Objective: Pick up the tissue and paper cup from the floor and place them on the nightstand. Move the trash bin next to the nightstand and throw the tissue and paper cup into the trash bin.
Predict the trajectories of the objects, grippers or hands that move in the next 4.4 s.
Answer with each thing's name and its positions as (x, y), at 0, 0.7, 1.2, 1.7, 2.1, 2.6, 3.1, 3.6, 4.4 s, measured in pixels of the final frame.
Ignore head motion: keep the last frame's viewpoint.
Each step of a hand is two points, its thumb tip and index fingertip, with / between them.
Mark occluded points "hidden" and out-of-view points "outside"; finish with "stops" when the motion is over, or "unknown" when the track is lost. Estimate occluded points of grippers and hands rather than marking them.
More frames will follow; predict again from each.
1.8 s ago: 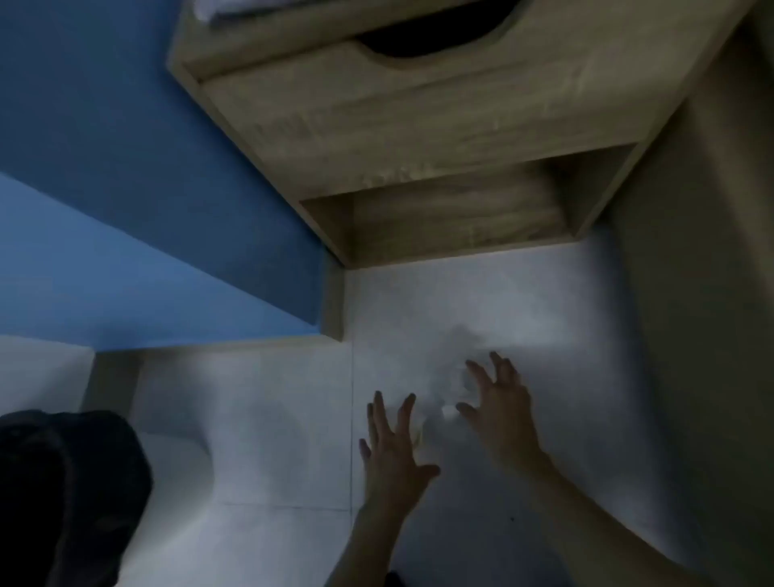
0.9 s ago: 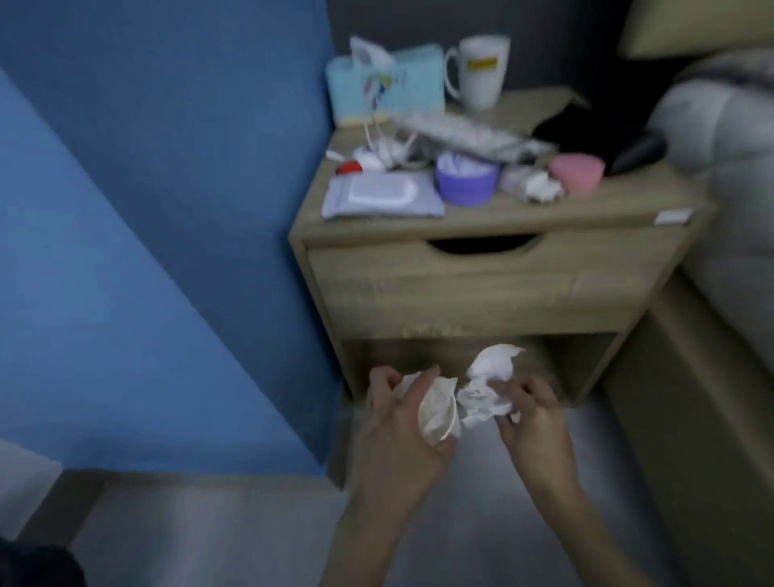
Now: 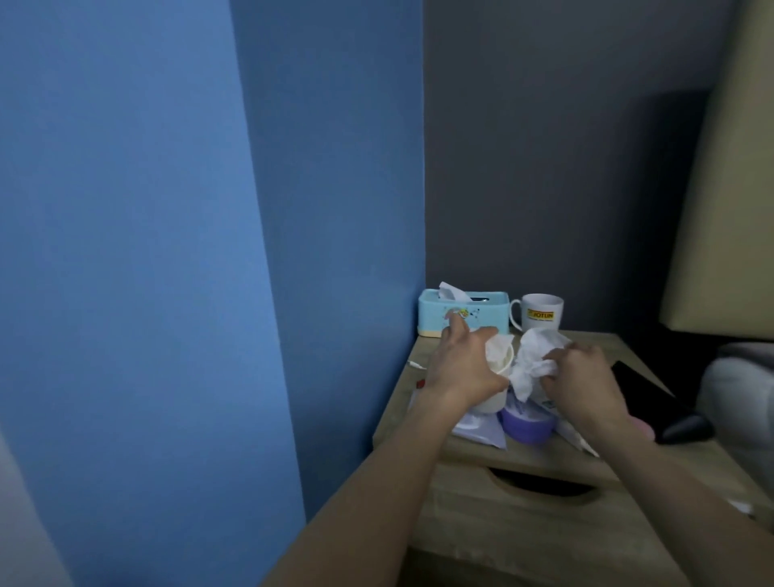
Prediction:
white paper cup: (496, 375) (480, 399) (479, 373) stops
crumpled white tissue: (533, 362) (514, 376) (526, 379) stops
left hand: (505, 378)/(495, 329) (484, 401)/(480, 351) (504, 407)/(487, 336) (480, 391)/(484, 325) (504, 322)/(522, 317) outside unknown
right hand: (555, 379)/(556, 382) (520, 395)/(519, 377) (509, 398)/(524, 362) (522, 388)/(528, 353) (578, 313)/(564, 306) unknown

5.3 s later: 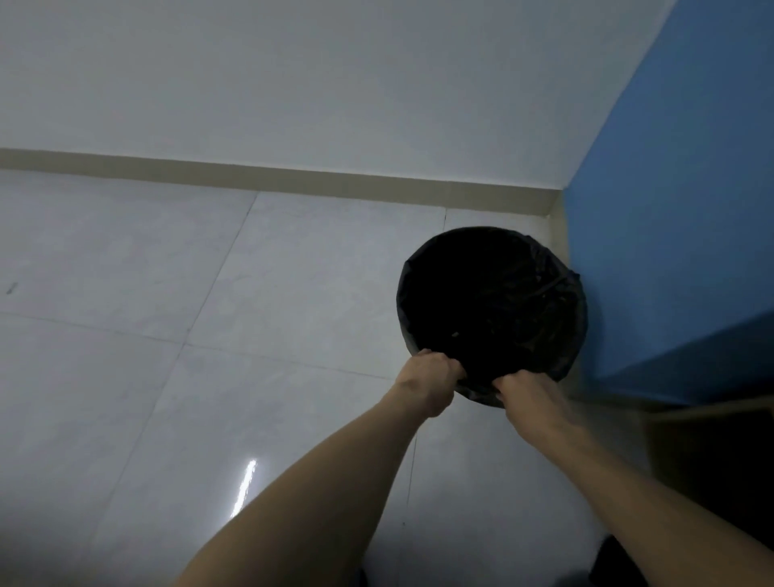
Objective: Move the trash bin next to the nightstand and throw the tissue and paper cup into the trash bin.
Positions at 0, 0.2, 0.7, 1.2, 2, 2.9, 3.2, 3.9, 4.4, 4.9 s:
white paper cup: outside outside outside outside outside outside (633, 355) (496, 438) (499, 457) (503, 477)
crumpled white tissue: outside outside outside outside outside outside (691, 399) (522, 448) (526, 475) (526, 475)
trash bin with black liner: (491, 315) (513, 388) (536, 463) (540, 471) stops
left hand: (443, 379)/(462, 376) (457, 467)/(474, 457) (519, 541)/(516, 522) outside outside outside (655, 417)/(610, 340) (511, 474)/(491, 417) (585, 456)/(578, 405) outside
right hand: (508, 398)/(505, 406) (532, 490)/(528, 509) (535, 562)/(530, 520) outside outside outside (735, 447)/(701, 420) (529, 470)/(517, 440) (609, 456)/(607, 404) outside

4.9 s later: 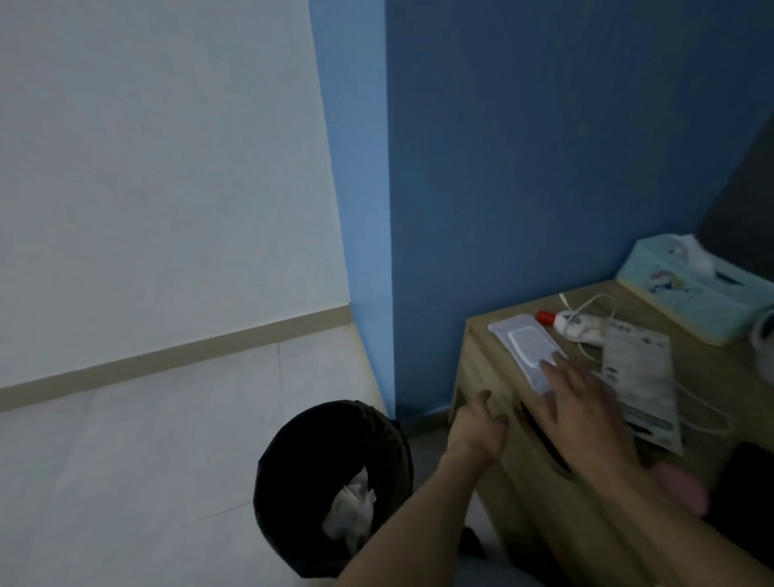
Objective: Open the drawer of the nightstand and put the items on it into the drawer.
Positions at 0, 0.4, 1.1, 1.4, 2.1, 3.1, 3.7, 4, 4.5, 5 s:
wooden nightstand drawer: (526, 454) (535, 462) (537, 467) (516, 473) (494, 468) (484, 441) stops
white scissors packaging card: (640, 381) (640, 381) (640, 381) (640, 381) (640, 381) (653, 365) (474, 374) (368, 449) (371, 501) (347, 496)
left hand: (503, 413)/(488, 391) (546, 423)/(512, 396) (568, 428)/(499, 392) (537, 446)/(481, 400) (487, 450)/(436, 414) (657, 365)/(640, 354) (440, 428)/(434, 392) (313, 490)/(310, 466) (304, 553)/(300, 537) (306, 524)/(300, 502)
right hand: (540, 394)/(545, 371) (558, 421)/(585, 398) (568, 416)/(586, 393) (567, 417)/(588, 396) (565, 424)/(586, 407) (676, 377)/(678, 381) (486, 389)/(483, 366) (371, 455)/(376, 431) (368, 493)/(373, 479) (363, 473)/(374, 452)

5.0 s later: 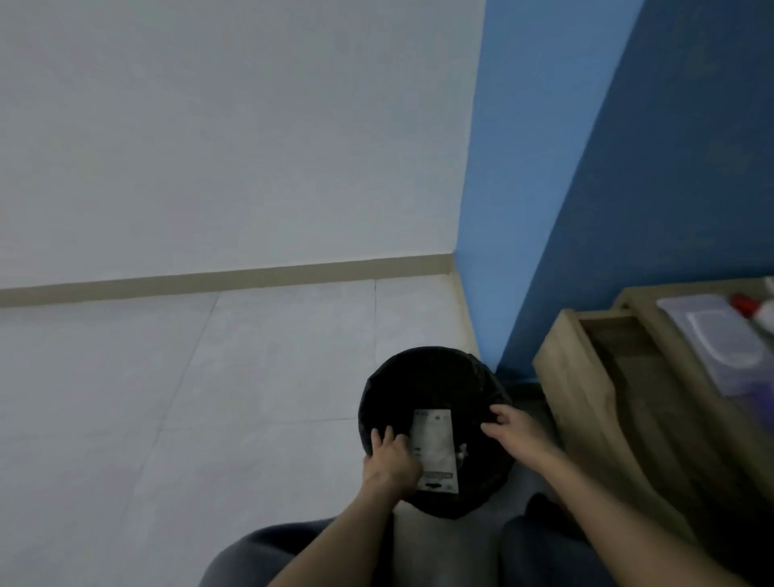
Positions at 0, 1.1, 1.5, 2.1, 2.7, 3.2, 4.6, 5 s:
white charger plug: outside outside outside outside outside (708, 445) hidden hidden
left hand: (414, 454)/(406, 432) outside outside outside outside/(771, 396) (738, 478)/(696, 416) unknown
right hand: (480, 424)/(489, 406) outside outside outside outside outside unknown

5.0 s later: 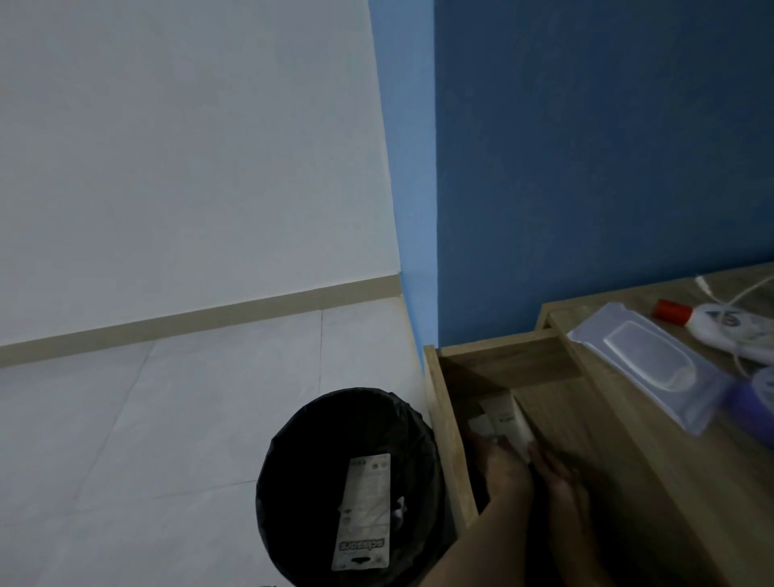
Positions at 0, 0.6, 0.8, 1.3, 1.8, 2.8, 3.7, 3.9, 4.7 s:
round pink container: outside outside outside outside outside (554, 503) hidden hidden hidden
flat black pouch: outside outside outside outside outside (603, 503) (549, 487) (552, 492) (619, 524)

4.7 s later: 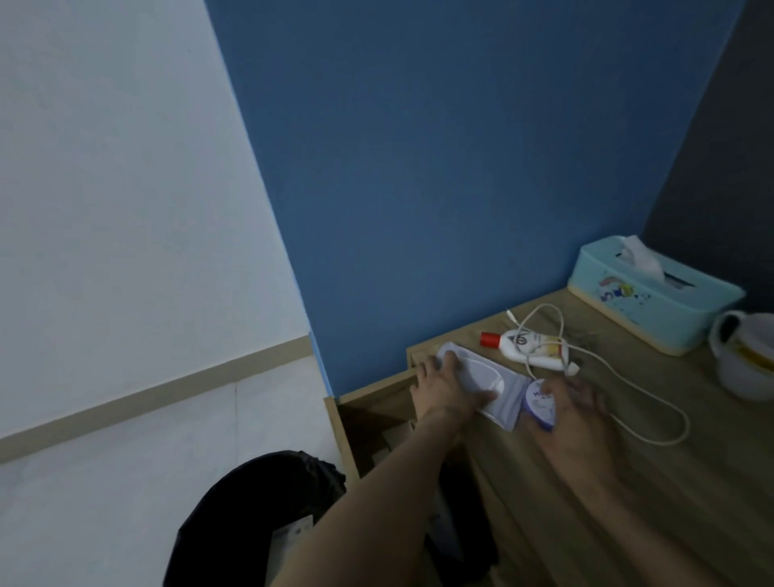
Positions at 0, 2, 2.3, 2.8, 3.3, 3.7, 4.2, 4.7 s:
lavender wet wipes pack: (484, 384) (409, 505) (417, 511) stops
round purple jar: (543, 404) hidden outside stops
white bottle with red cap: (530, 347) (530, 347) (530, 347) (539, 348) (504, 358) (488, 373) (434, 425) (400, 489)
white charging cable: (576, 353) (576, 353) (576, 353) (568, 363) (584, 381) (553, 375) stops
left hand: (495, 391)/(453, 352) (411, 426)/(410, 400) (465, 385)/(470, 348) (510, 354)/(513, 327) (472, 365)/(483, 348) (458, 390)/(466, 364) (410, 435)/(419, 415) (373, 455)/(365, 417)
right hand: (527, 416)/(543, 388) (400, 566)/(389, 502) (520, 424)/(520, 392) (556, 380)/(571, 342) (601, 426)/(609, 399) (511, 400)/(518, 359) (431, 453)/(434, 408) (391, 498)/(409, 484)

